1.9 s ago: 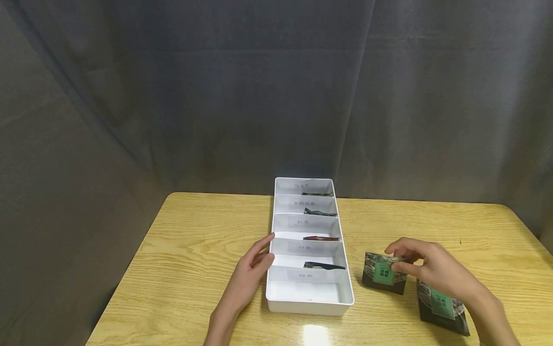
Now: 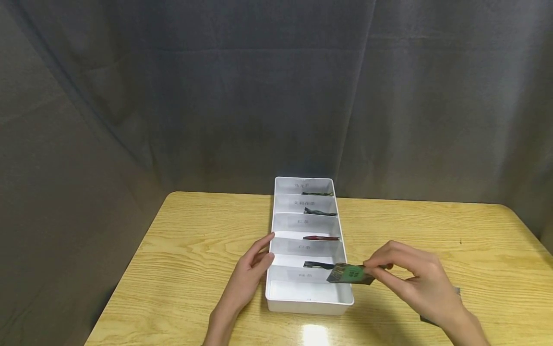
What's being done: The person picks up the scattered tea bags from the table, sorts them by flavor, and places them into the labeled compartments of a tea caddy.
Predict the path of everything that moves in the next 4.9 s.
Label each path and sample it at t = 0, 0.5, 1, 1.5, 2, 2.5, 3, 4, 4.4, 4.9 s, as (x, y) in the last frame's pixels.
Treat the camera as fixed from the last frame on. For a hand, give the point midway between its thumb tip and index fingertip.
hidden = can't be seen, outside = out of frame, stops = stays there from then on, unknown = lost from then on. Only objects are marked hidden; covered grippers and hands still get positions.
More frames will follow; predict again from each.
dark tea bag with green label: (353, 274) (331, 277) (322, 289) (321, 299) (325, 298) stops
right hand: (364, 265) (343, 271) (328, 283) (321, 296) (329, 298) (356, 293) (401, 282) (431, 279) (434, 281) (439, 284)

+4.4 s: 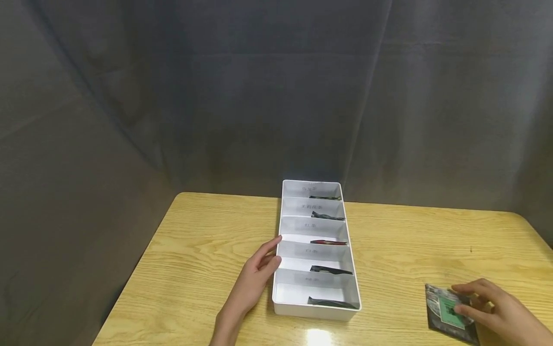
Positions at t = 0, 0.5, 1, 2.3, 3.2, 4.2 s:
dark tea bag with green label: (451, 313) (450, 312) (450, 314) (425, 284) (383, 275) (338, 283)
right hand: (443, 289) (448, 292) (453, 292) (433, 267) (396, 262) (350, 268)

